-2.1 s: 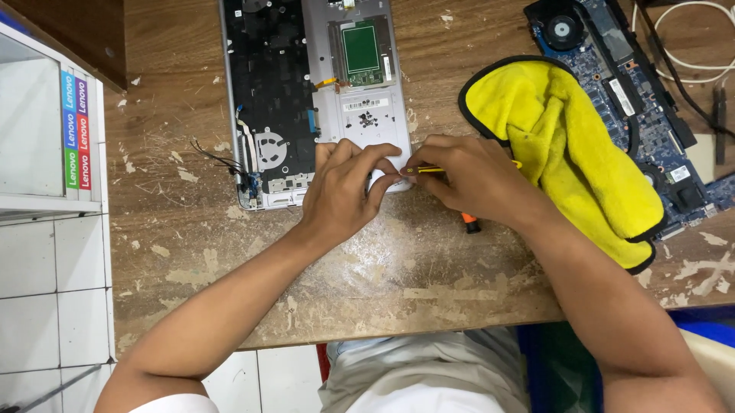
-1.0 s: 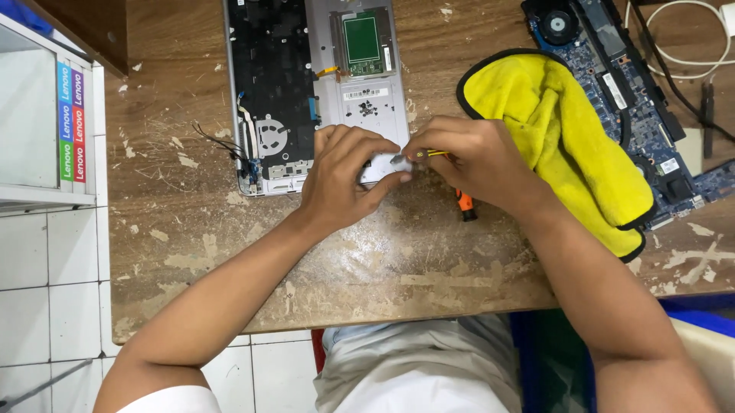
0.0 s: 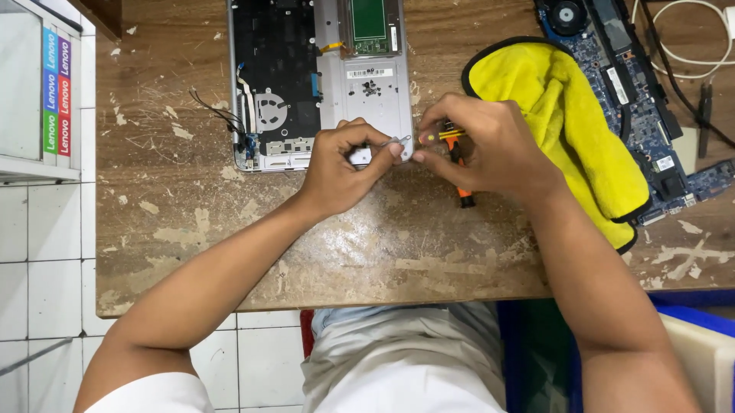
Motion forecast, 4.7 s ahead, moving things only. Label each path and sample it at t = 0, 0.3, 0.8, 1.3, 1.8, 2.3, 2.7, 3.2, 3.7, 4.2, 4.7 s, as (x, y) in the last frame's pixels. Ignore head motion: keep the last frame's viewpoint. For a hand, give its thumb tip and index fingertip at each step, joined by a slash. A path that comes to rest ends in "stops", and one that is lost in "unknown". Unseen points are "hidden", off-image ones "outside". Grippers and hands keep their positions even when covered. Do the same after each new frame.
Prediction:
small yellow-handled cutter: (451, 134) (450, 133) (443, 136) (449, 127) (444, 138) (433, 142) stops
left hand: (400, 148)/(399, 154) (401, 151)/(400, 161) (398, 149)/(396, 163) (393, 147)/(391, 158) (396, 152)/(393, 165) (391, 155)/(391, 162) (387, 147)/(385, 157) (391, 151)/(369, 131) (388, 159)/(373, 136) (388, 164)/(381, 137) (385, 164)/(384, 139)
right hand: (410, 155)/(421, 132) (428, 142)/(435, 138) (411, 133)/(427, 141) (415, 128)/(436, 133) (406, 139)/(427, 144) (397, 144)/(407, 142) (399, 144)/(402, 140) (399, 139)/(406, 137) (401, 140)/(411, 141) (405, 141)/(416, 143) (402, 144)/(407, 142)

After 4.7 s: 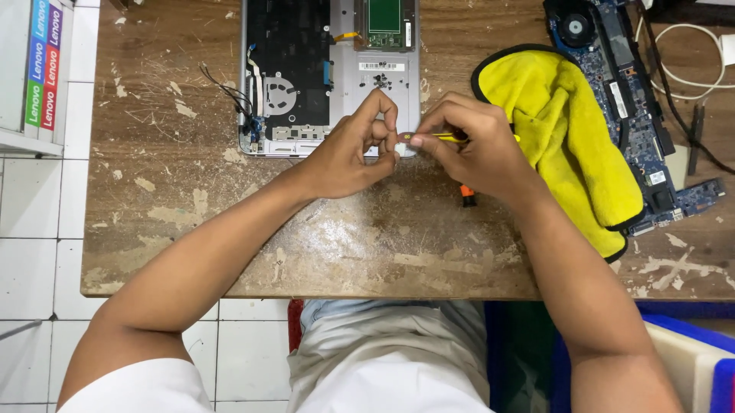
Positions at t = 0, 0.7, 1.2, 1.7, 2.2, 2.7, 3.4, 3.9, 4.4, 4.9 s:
small yellow-handled cutter: (447, 138) (443, 143) (445, 146) (443, 145) (433, 148) (444, 145) (448, 143) (431, 146) (438, 142) (441, 135)
left hand: (393, 158)/(394, 132) (390, 165)/(398, 134) (391, 139)/(402, 130) (406, 161)/(409, 119) (405, 166)/(412, 114) (402, 163)/(415, 117) (400, 158)/(421, 120) (399, 161)/(421, 112) (396, 155)/(418, 99) (399, 147)/(416, 86)
right hand: (412, 137)/(418, 136) (404, 148)/(409, 148) (408, 152)/(412, 149) (408, 146)/(411, 144) (400, 148)/(404, 149) (415, 152)/(419, 149) (415, 149)/(420, 149) (398, 147)/(403, 150) (406, 141)/(412, 149) (416, 131)/(420, 137)

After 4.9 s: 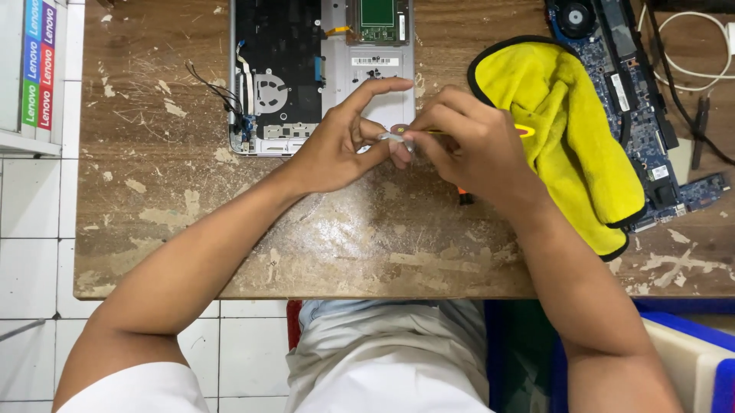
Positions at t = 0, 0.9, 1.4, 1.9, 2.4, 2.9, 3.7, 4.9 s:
small yellow-handled cutter: (436, 132) (437, 136) (443, 128) (442, 130) (445, 126) (445, 130) (453, 128) (424, 134)
left hand: (393, 145)/(410, 82) (401, 149)/(398, 69) (394, 143)/(411, 95) (393, 141)/(411, 129) (396, 142)/(411, 129) (395, 141)/(410, 128) (396, 134)/(414, 128) (396, 150)/(414, 141)
right hand: (410, 129)/(415, 135) (401, 139)/(414, 140) (410, 125)/(415, 130) (409, 124)/(414, 131) (411, 126)/(415, 129) (410, 131)/(412, 132) (419, 131)/(424, 130) (391, 131)/(399, 133)

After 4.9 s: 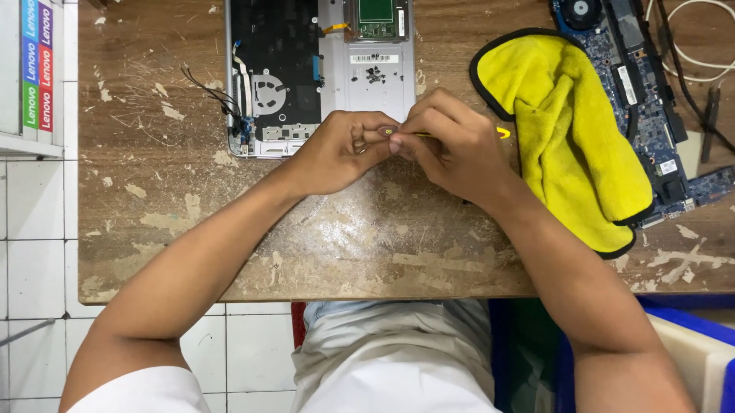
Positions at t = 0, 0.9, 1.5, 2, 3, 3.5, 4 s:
small gray bracket: (389, 133) (394, 135) (392, 124) (385, 115) (392, 137) (393, 134) (392, 130)
left hand: (396, 150)/(414, 142) (397, 136)/(410, 148) (392, 125)/(407, 133) (386, 120)/(402, 129) (393, 144)/(406, 157) (391, 130)/(404, 145) (390, 124)/(407, 139)
right hand: (391, 132)/(399, 134) (402, 118)/(409, 122) (405, 128)/(410, 133) (412, 132)/(422, 137) (406, 115)/(410, 122) (402, 119)/(407, 126) (397, 119)/(405, 122)

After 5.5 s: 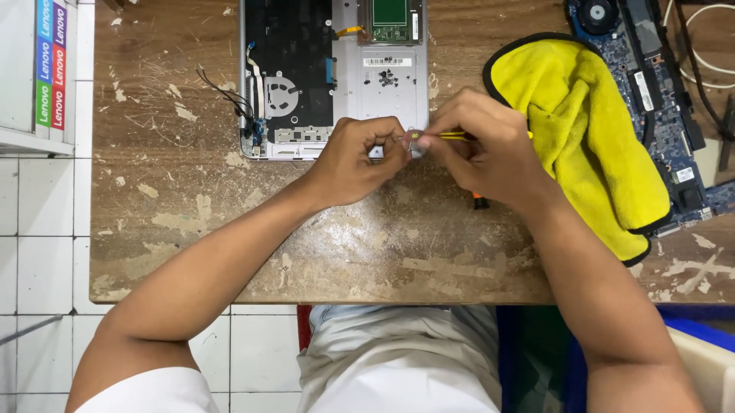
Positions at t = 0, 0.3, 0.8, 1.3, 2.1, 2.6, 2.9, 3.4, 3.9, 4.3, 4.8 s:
small gray bracket: (413, 145) (412, 145) (411, 141) (418, 137) (412, 131) (414, 135) (410, 133) (408, 130) (405, 126) stops
left hand: (405, 150)/(405, 162) (404, 155)/(403, 165) (402, 160)/(401, 166) (414, 149)/(423, 142) (412, 145)/(426, 112) (408, 151)/(426, 120) (410, 150)/(425, 117) (412, 149)/(421, 122) (411, 146)/(419, 115) (413, 146)/(416, 123) (394, 116)/(404, 115)
right hand: (414, 133)/(423, 137) (417, 137)/(426, 137) (428, 123)/(437, 126) (424, 130)/(422, 117) (425, 125)/(424, 127) (429, 126)/(433, 134) (426, 130)/(428, 137) (416, 136)/(423, 143) stops

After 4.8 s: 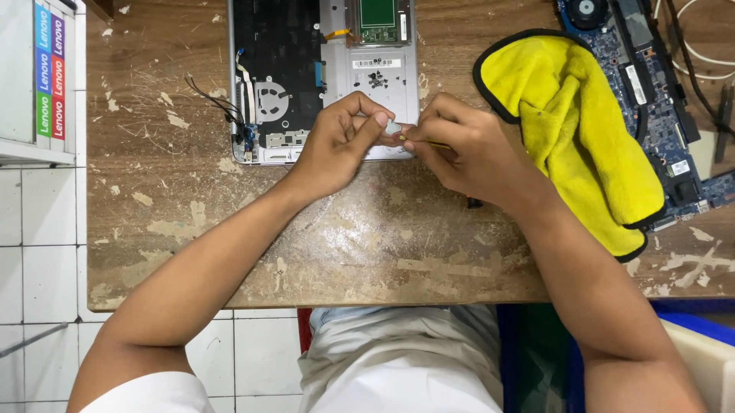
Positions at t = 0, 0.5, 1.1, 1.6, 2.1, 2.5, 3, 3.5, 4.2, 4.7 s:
small yellow-handled cutter: (440, 145) (439, 148) (440, 141) (446, 138) (440, 139) (441, 139) (441, 135) stops
small gray bracket: (392, 126) (389, 120) (395, 122) (403, 131) (403, 146) (402, 142) (402, 141) (402, 147) (406, 139) (402, 140)
left hand: (383, 118)/(394, 117) (378, 108)/(392, 109) (389, 113)/(401, 113) (398, 142)/(404, 105) (397, 148)/(409, 121) (407, 153)/(410, 120) (404, 149)/(404, 105) (404, 154)/(406, 96) (406, 149)/(404, 92) (404, 148)/(402, 91)
right hand: (409, 137)/(413, 144) (413, 144)/(415, 148) (406, 132)/(403, 137) (408, 129)/(410, 132) (407, 133)/(404, 139) (408, 130)/(409, 139) (410, 128)/(410, 138) (408, 131)/(412, 142) (414, 124)/(412, 131) (411, 125)/(411, 132)

